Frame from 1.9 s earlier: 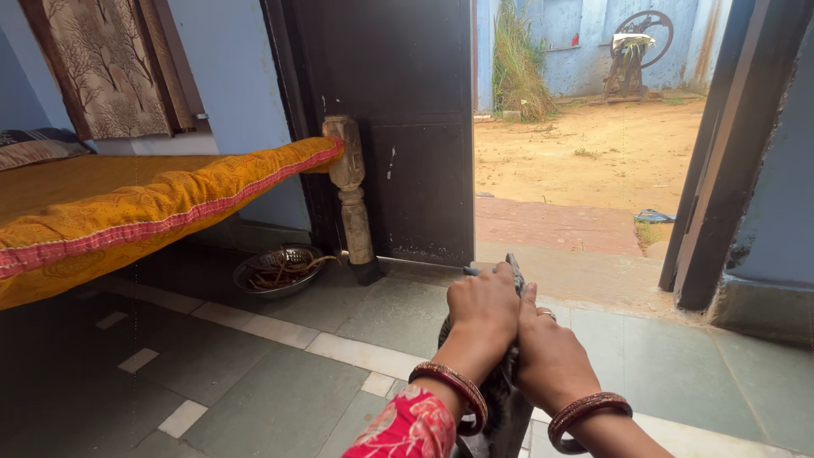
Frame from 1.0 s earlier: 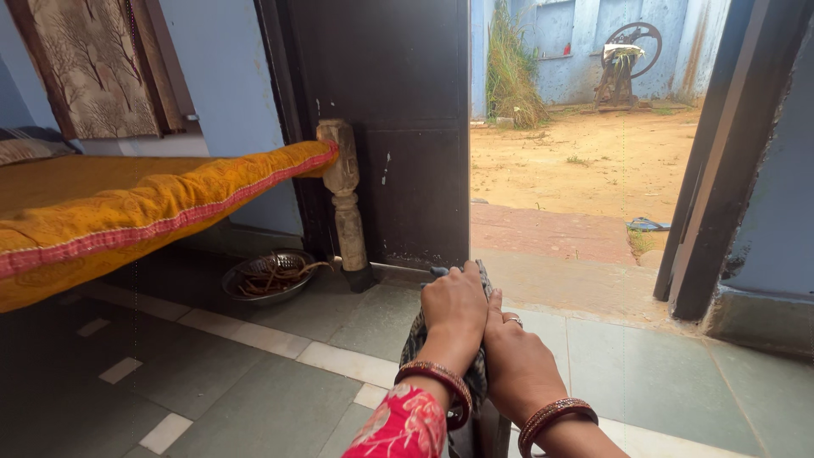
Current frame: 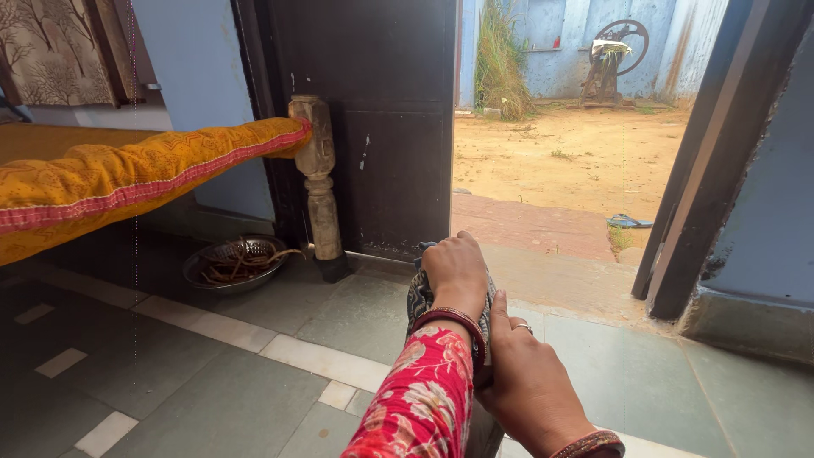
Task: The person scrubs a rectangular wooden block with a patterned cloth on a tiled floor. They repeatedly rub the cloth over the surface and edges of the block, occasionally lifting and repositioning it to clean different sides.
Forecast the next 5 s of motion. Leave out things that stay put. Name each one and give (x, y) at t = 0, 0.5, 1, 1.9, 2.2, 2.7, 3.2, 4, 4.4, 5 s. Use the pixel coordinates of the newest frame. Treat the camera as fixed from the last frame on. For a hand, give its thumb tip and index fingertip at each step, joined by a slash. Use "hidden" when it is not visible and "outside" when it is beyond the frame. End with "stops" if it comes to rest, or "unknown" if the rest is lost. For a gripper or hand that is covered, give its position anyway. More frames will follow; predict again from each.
low wooden block stool: (485, 382) (475, 377) (463, 385) (474, 393) (471, 397) (464, 397) (463, 394) (481, 397) (495, 390) (494, 399)
dark patterned cloth: (443, 299) (430, 348) (420, 350) (422, 363) (423, 370) (424, 318) (417, 331) (439, 320) (451, 314) (449, 372)
left hand: (471, 250)/(460, 249) (483, 292)/(456, 283) (468, 295)/(448, 286) (470, 296)/(450, 294) (471, 308)/(460, 306) (442, 254)/(439, 257) (453, 272)/(438, 271) (486, 285)/(463, 272) (483, 251)/(472, 239) (490, 310)/(472, 284)
right hand: (477, 376)/(504, 286) (494, 375)/(497, 288) (471, 382)/(486, 295) (483, 373)/(488, 288) (472, 381)/(498, 293) (466, 369)/(479, 289) (472, 370)/(482, 287) (482, 371)/(509, 290) (491, 370)/(519, 291) (511, 398)/(519, 305)

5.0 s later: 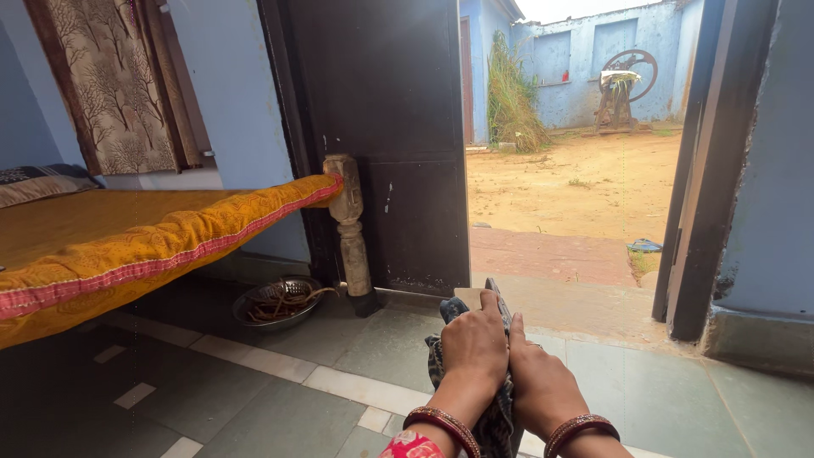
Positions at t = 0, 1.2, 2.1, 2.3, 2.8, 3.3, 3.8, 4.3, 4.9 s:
low wooden block stool: (510, 394) (434, 355) (458, 444) outside outside outside outside outside outside
dark patterned cloth: (471, 371) (412, 360) outside outside outside outside outside outside outside
left hand: (501, 318)/(485, 298) (414, 303)/(402, 288) (348, 406)/(354, 378) (331, 359)/(335, 334) outside outside outside outside/(521, 457) outside
right hand: (524, 392)/(527, 314) (456, 380)/(444, 311) outside/(487, 407) outside/(527, 440) outside outside outside outside outside

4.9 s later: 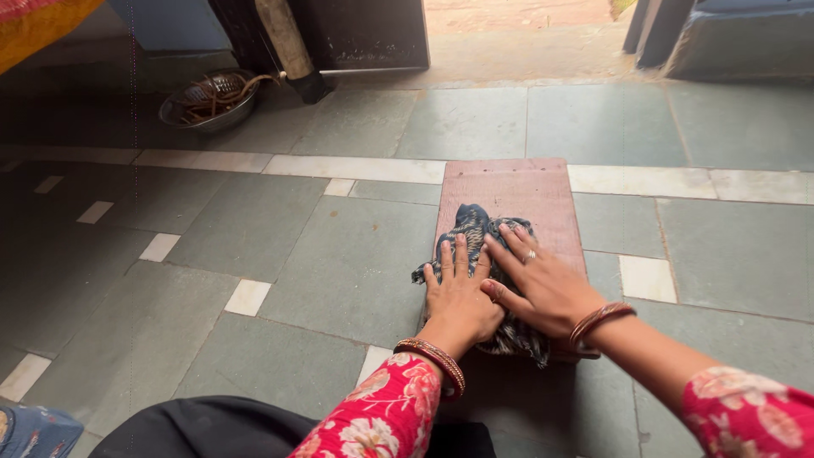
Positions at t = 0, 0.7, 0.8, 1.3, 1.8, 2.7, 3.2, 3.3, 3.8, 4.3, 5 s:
dark patterned cloth: (483, 274) (493, 263) (495, 274) (498, 309) (500, 233) (500, 290) (503, 231) (502, 221) (500, 232) (503, 278) (497, 203)
left hand: (498, 292)/(482, 243) (498, 282)/(489, 235) (504, 300)/(493, 250) (511, 347)/(500, 283) (514, 245)/(499, 202) (523, 308)/(499, 255) (520, 240)/(502, 200) (517, 228)/(500, 190) (518, 247)/(499, 208) (527, 294)/(503, 245) (509, 208)/(495, 174)
right hand: (487, 284)/(492, 230) (495, 282)/(503, 239) (501, 298)/(506, 250) (511, 341)/(516, 285) (501, 245)/(513, 203) (511, 324)/(516, 272) (505, 245)/(519, 202) (503, 231)/(516, 191) (505, 250)/(521, 212) (512, 306)/(525, 258) (498, 213)/(513, 176)

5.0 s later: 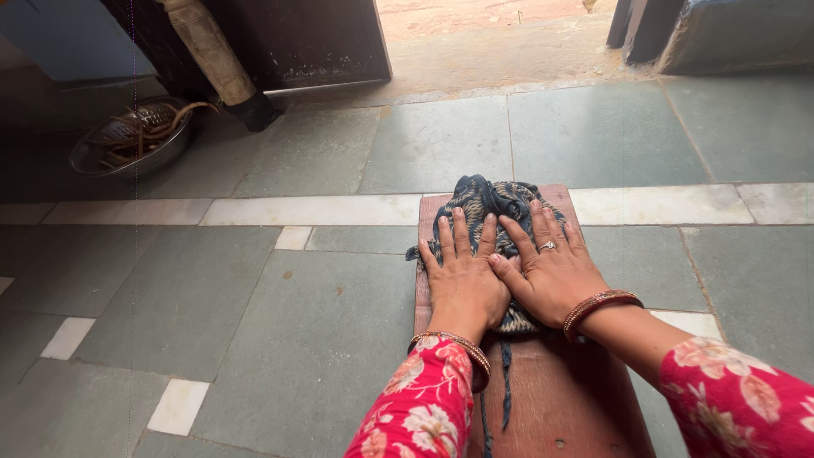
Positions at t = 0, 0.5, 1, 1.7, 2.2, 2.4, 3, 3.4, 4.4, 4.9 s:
dark patterned cloth: (493, 249) (506, 306) (511, 319) (488, 236) (509, 316) (508, 323) (489, 219) (493, 243) (498, 253) (484, 223)
left hand: (509, 257)/(488, 213) (531, 325)/(499, 271) (538, 343)/(506, 286) (500, 244)/(483, 201) (532, 334)/(499, 279) (538, 342)/(500, 284) (498, 228)/(483, 187) (508, 257)/(486, 213) (514, 264)/(488, 218) (497, 222)/(474, 186)
right hand: (496, 263)/(509, 213) (516, 334)/(529, 277) (521, 348)/(533, 289) (495, 248)/(506, 203) (520, 345)/(530, 285) (522, 351)/(529, 292) (496, 230)/(505, 187) (503, 263)/(512, 212) (510, 268)/(516, 220) (496, 230)/(506, 187)

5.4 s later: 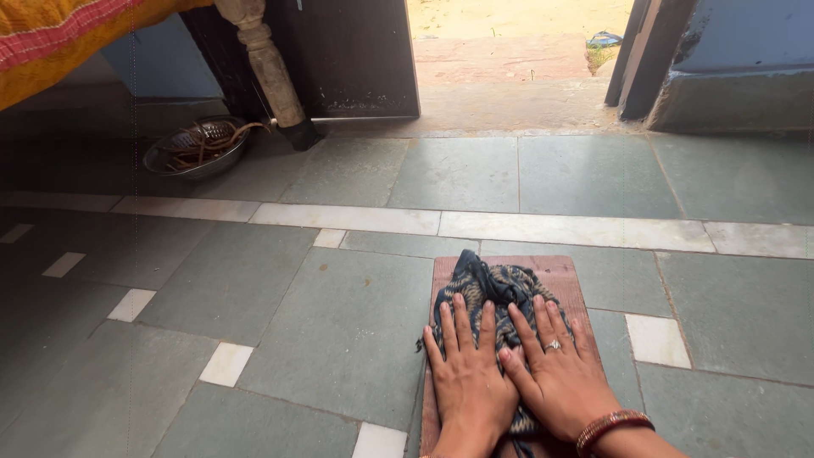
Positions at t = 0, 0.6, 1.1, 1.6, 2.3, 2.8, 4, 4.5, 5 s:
low wooden block stool: (511, 363) (511, 363) (511, 363) (511, 363) (511, 363) (511, 363) (508, 366) (505, 385) (499, 358)
dark patterned cloth: (493, 328) (492, 315) (486, 297) (495, 375) (495, 294) (497, 336) (499, 317) (489, 388) (502, 284)
left hand: (513, 349)/(483, 302) (512, 328)/(485, 283) (508, 297)/(482, 259) (525, 405)/(488, 351) (506, 304)/(489, 264) (525, 356)/(490, 306) (524, 315)/(507, 283) (524, 386)/(509, 339) (512, 269)/(498, 237)
right hand: (509, 358)/(517, 305) (506, 333)/(512, 285) (506, 304)/(526, 262) (515, 413)/(540, 345) (508, 307)/(506, 268) (533, 338)/(569, 283) (526, 318)/(572, 278) (533, 330)/(592, 296) (538, 318)/(578, 294)

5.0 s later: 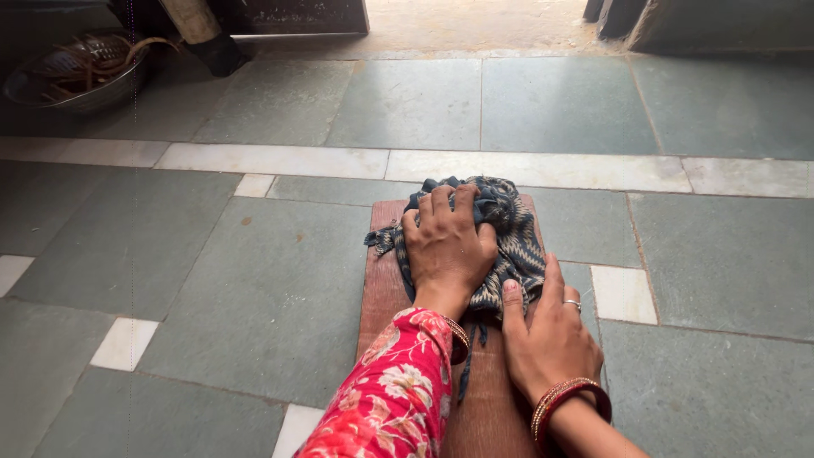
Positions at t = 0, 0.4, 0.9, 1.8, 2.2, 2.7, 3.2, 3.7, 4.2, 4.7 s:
low wooden block stool: (464, 333) (467, 336) (474, 345) (467, 326) (473, 342) (465, 341) (463, 326) (477, 343) (467, 336) (462, 325)
dark patterned cloth: (471, 244) (464, 284) (464, 369) (478, 251) (458, 365) (462, 279) (475, 233) (458, 351) (471, 268) (477, 243)
left hand: (483, 227)/(467, 188) (494, 283)/(473, 242) (501, 365)/(479, 310) (493, 244)/(474, 206) (494, 369)/(472, 318) (486, 272)/(469, 229) (488, 220)/(471, 185) (493, 351)/(474, 305) (481, 258)/(468, 217) (490, 228)/(473, 194)
right hand: (511, 287)/(559, 255) (531, 276)/(558, 262) (544, 291)/(555, 282) (542, 285)/(557, 281) (541, 285)/(552, 291) (536, 286)/(549, 290) (537, 274)/(551, 282) (545, 279)/(554, 288) (540, 288)/(552, 284) (541, 273)/(552, 280)

